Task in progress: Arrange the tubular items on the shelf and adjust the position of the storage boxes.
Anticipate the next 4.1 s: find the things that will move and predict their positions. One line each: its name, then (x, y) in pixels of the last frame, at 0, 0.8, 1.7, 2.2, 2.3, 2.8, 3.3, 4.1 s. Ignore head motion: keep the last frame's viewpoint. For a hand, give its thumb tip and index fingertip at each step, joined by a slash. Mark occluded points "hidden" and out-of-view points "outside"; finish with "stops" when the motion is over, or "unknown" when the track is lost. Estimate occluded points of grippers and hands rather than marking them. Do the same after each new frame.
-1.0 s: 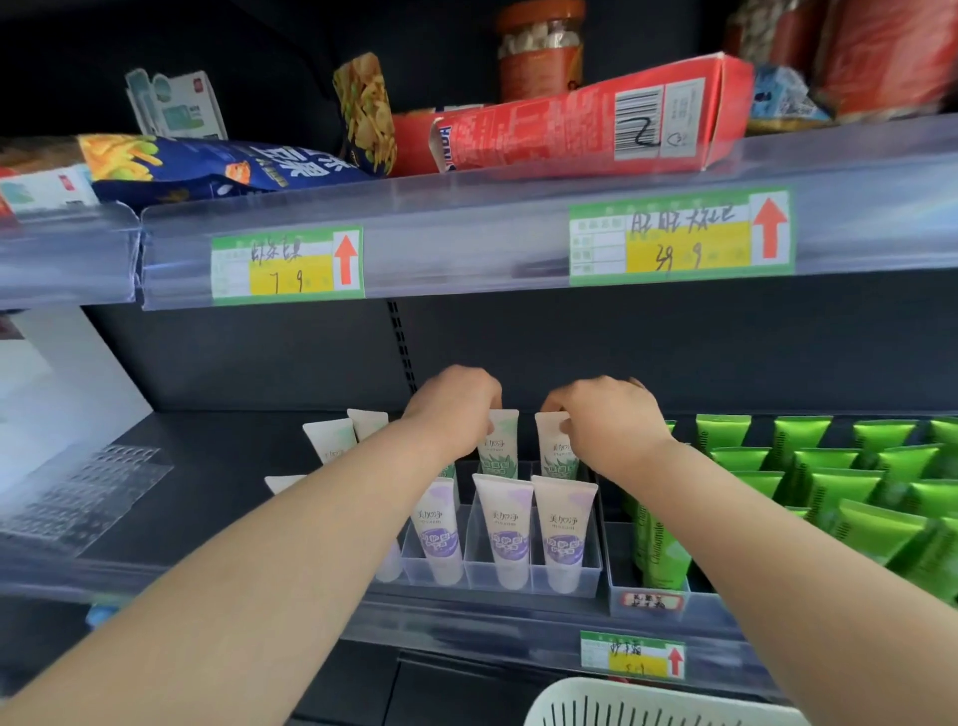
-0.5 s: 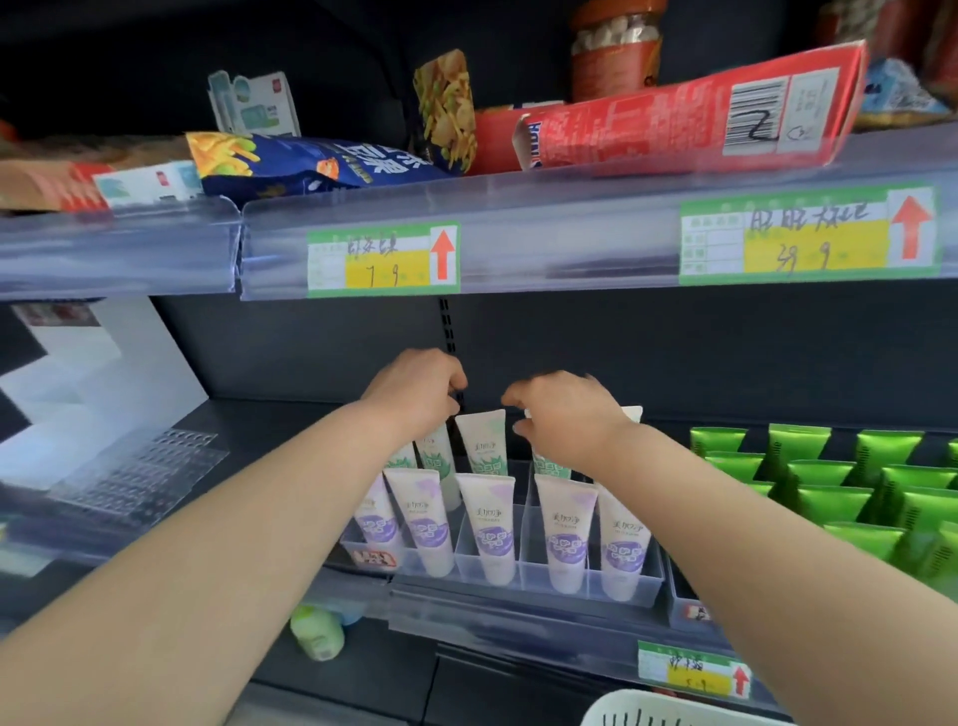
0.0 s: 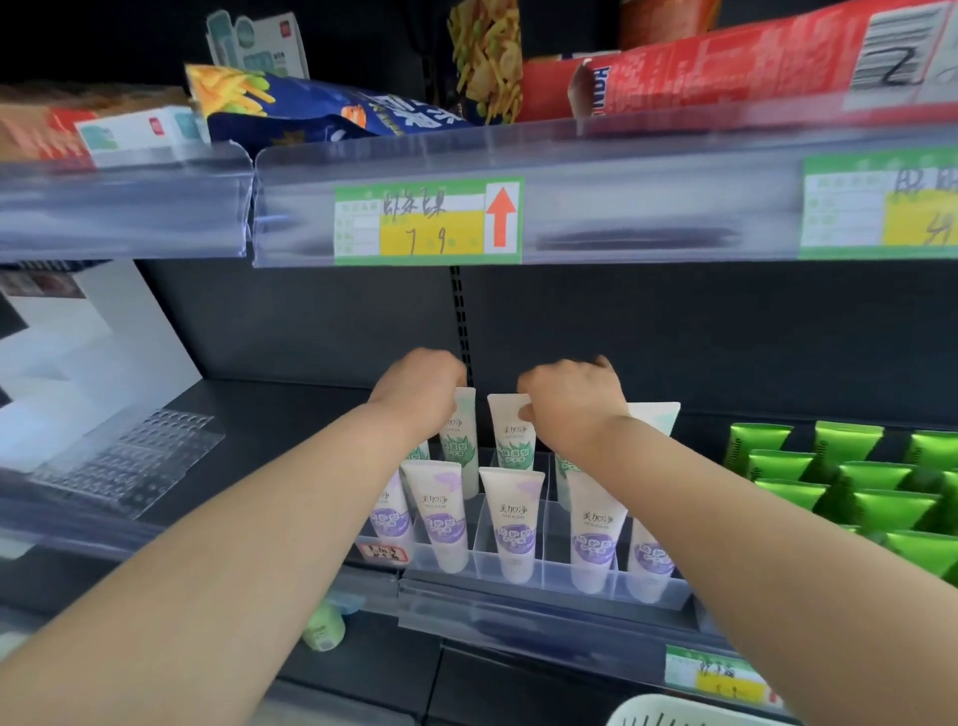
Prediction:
white tube with green print: (512, 434) (499, 448) (536, 493) stops
white tube with green print: (419, 449) (396, 431) (402, 466) stops
left hand: (435, 397)/(450, 395) (362, 399)/(384, 398) (546, 527)/(556, 495) (553, 663)/(542, 611) (503, 658)/(493, 609) (392, 590)/(355, 550) (395, 590)/(356, 527) (391, 608)/(379, 550)
right hand: (530, 401)/(532, 396) (473, 397)/(475, 376) (648, 579)/(626, 536) outside/(672, 666) (636, 718)/(623, 653) (562, 663)/(554, 576) (572, 655)/(566, 570) (572, 662)/(569, 575)

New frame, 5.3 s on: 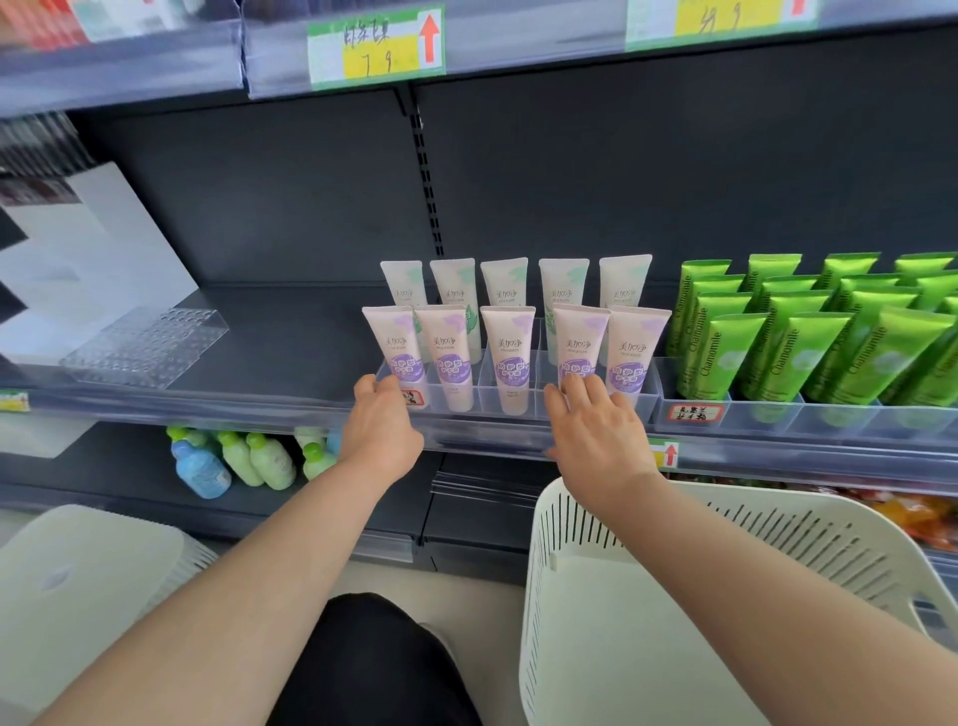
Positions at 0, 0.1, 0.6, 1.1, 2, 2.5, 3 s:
clear divided storage box of white tubes: (512, 398) (517, 398) (536, 400) stops
left hand: (398, 425)/(393, 384) (405, 425)/(398, 384) (422, 429)/(422, 384) (483, 465)/(446, 406) (679, 506)/(720, 435) (631, 486)/(686, 428) (626, 481)/(669, 435)
right hand: (554, 443)/(551, 393) (565, 445)/(557, 394) (585, 446)/(582, 393) (622, 473)/(613, 399) (892, 548)/(882, 458) (767, 520)/(812, 439) (723, 525)/(799, 454)

